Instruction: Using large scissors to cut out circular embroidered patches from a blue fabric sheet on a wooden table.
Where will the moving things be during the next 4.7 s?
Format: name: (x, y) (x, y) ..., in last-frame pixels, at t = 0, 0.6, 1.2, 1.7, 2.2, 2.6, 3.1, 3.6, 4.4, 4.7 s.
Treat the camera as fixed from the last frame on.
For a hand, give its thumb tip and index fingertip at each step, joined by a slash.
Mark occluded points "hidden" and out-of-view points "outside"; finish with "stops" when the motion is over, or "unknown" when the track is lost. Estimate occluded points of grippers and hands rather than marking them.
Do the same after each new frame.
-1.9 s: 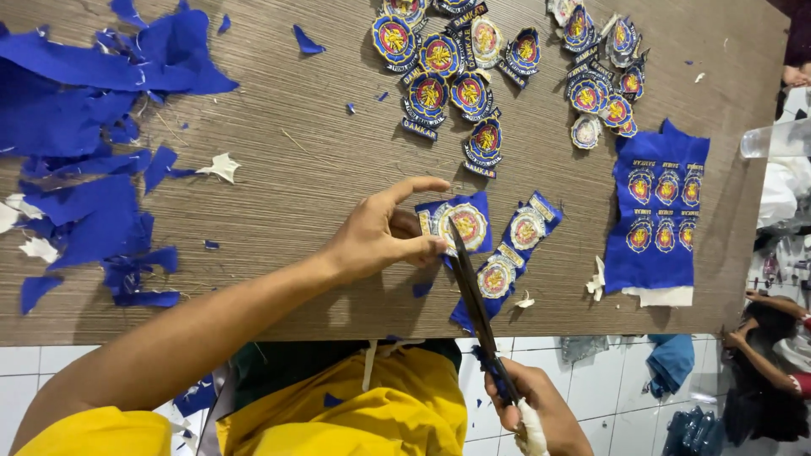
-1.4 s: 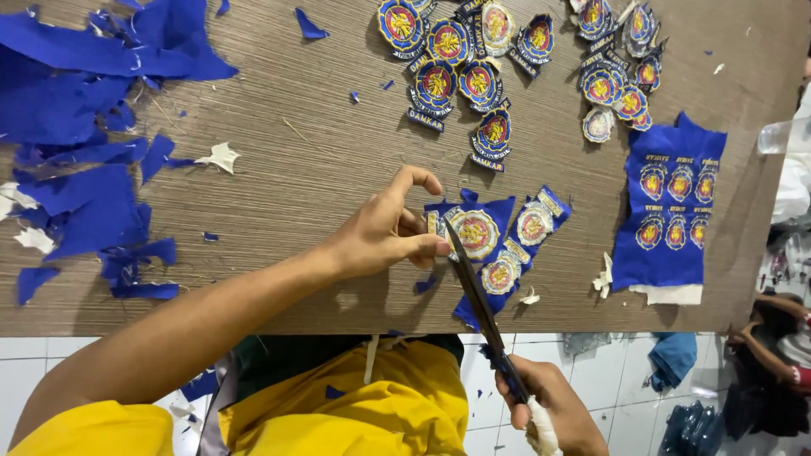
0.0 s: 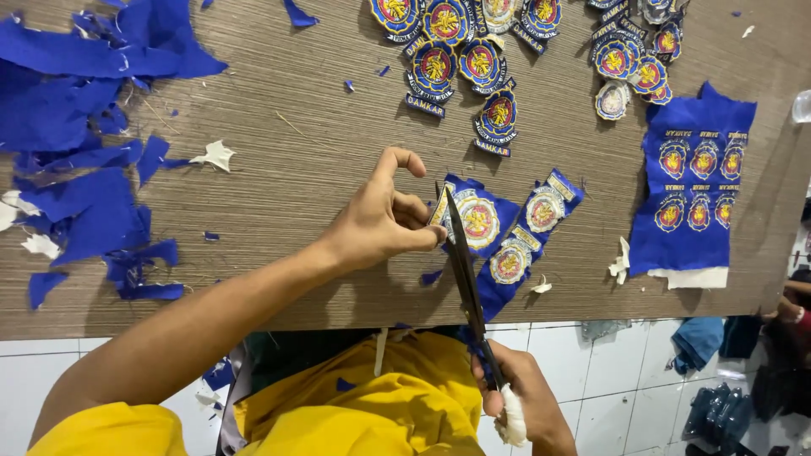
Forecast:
embroidered patch with blue fabric border: (473, 222) (471, 221) (474, 218) (474, 221) (469, 216) (465, 199) (459, 202) (453, 216) stops
left hand: (438, 238)/(419, 182) (441, 236)/(418, 184) (444, 235)/(416, 184) (442, 236)/(416, 184) (442, 227)/(439, 179) (444, 236)/(437, 181) (444, 232)/(419, 232) (451, 254)/(427, 251) (450, 251)/(448, 243) (450, 252)/(438, 254)
right hand: (495, 395)/(480, 380) (501, 395)/(477, 381) (500, 394)/(479, 379) (490, 392)/(484, 377) (499, 399)/(471, 383) (501, 401)/(454, 386) (478, 394)/(452, 367) (482, 394)/(445, 363) (484, 392)/(449, 366) (480, 392)/(448, 359)

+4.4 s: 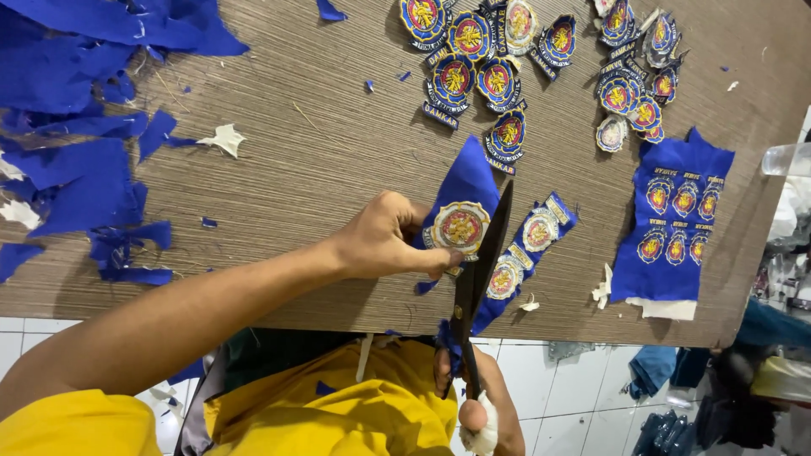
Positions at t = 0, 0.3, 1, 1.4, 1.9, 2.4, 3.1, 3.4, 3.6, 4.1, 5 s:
embroidered patch with blue fabric border: (461, 225) (460, 225) (459, 226) (462, 225) (461, 226) (449, 244) (449, 246) (449, 243) (452, 241) (455, 243) (458, 242)
left hand: (456, 262)/(454, 253) (455, 263)/(442, 263) (459, 263)/(443, 273) (459, 260)/(436, 270) (452, 252)/(432, 258) (455, 255)/(450, 246) (460, 256)/(479, 228) (457, 255)/(474, 221) (459, 254)/(479, 220) (457, 260)/(467, 222) (459, 259)/(465, 213)
right hand: (481, 406)/(440, 377) (475, 405)/(438, 369) (468, 398)/(441, 370) (470, 393)/(448, 372) (466, 392)/(452, 373) (469, 399)/(442, 371) (462, 384)/(440, 364) (465, 389)/(449, 373) (468, 391)/(449, 371) (475, 395)/(447, 372) (476, 390)/(454, 374)

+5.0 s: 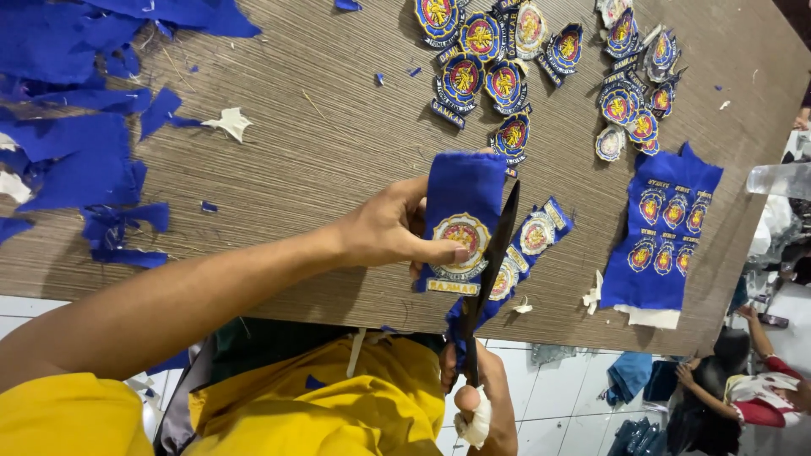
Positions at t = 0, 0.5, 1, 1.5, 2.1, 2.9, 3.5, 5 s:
large black scissors: (470, 312) (472, 312) (472, 312) (473, 310) (473, 310) (475, 298) (466, 320) (461, 296)
embroidered patch with blue fabric border: (461, 239) (465, 231) (461, 241) (461, 242) (462, 242) (453, 235) (448, 207) (445, 214)
left hand: (462, 257)/(469, 212) (459, 245)/(472, 151) (458, 253)/(452, 251) (459, 253)/(462, 248) (460, 254)/(450, 256) (456, 248)/(471, 225) (461, 220)/(461, 162) (457, 229)/(452, 218)
right hand: (471, 388)/(447, 372) (476, 390)/(453, 372) (474, 392)/(443, 368) (480, 391)/(445, 368) (481, 392)/(449, 368) (463, 370)/(448, 359) (475, 384)/(444, 392) (479, 372)/(441, 364)

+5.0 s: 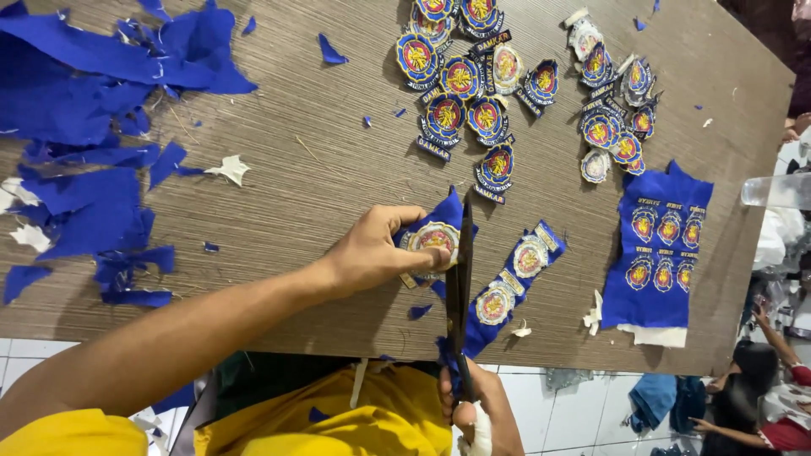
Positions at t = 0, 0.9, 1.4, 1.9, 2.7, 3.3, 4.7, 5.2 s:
embroidered patch with blue fabric border: (435, 244) (439, 258) (438, 256) (431, 261) (430, 268) (434, 272) (422, 283) (429, 282)
left hand: (446, 258)/(442, 248) (450, 267)/(419, 278) (448, 267)/(443, 268) (434, 276)/(434, 278) (439, 269)/(431, 270) (449, 271)/(410, 274) (442, 274)/(392, 266) (445, 271)/(396, 269)
right hand: (474, 398)/(441, 392) (464, 406)/(436, 386) (470, 412)/(445, 396) (472, 423)/(451, 407) (471, 425)/(446, 396) (460, 409)/(443, 392) (471, 423)/(441, 393) (468, 417)/(441, 388)

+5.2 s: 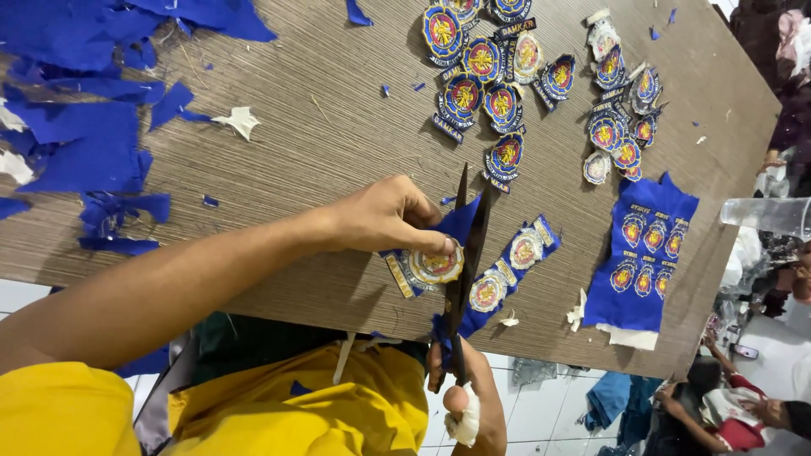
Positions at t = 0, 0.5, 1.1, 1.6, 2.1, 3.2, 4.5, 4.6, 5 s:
large black scissors: (454, 308) (456, 308) (458, 306) (456, 305) (459, 307) (442, 340) (454, 305) stops
embroidered patch with blue fabric border: (435, 258) (432, 261) (438, 260) (441, 261) (449, 256) (436, 173) (443, 210) stops
left hand: (453, 250)/(402, 243) (451, 253)/(426, 258) (454, 249)/(401, 240) (455, 252)/(408, 246) (444, 273)/(449, 256) (443, 194)/(438, 190) (451, 232)/(450, 219) stops
right hand: (464, 393)/(431, 367) (466, 395)/(431, 366) (468, 392)/(437, 367) (462, 390)/(432, 367) (459, 381)/(438, 367) (466, 411)/(421, 398) (469, 393)/(432, 370) stops

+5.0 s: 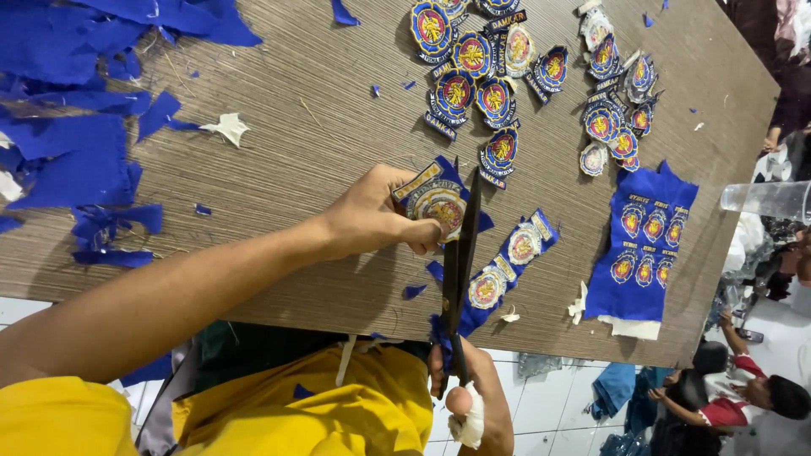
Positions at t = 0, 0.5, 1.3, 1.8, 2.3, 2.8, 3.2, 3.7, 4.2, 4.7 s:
embroidered patch with blue fabric border: (437, 212) (437, 213) (438, 217) (441, 225) (438, 231) (440, 232) (439, 235) (439, 241) stops
left hand: (443, 235)/(442, 224) (446, 235)/(443, 226) (443, 237)/(444, 230) (443, 244)/(444, 239) (450, 248)/(444, 246) (452, 251)/(446, 252) (451, 254)/(443, 252) (451, 264)/(447, 264) (436, 266)/(437, 266) (449, 259)/(440, 254)

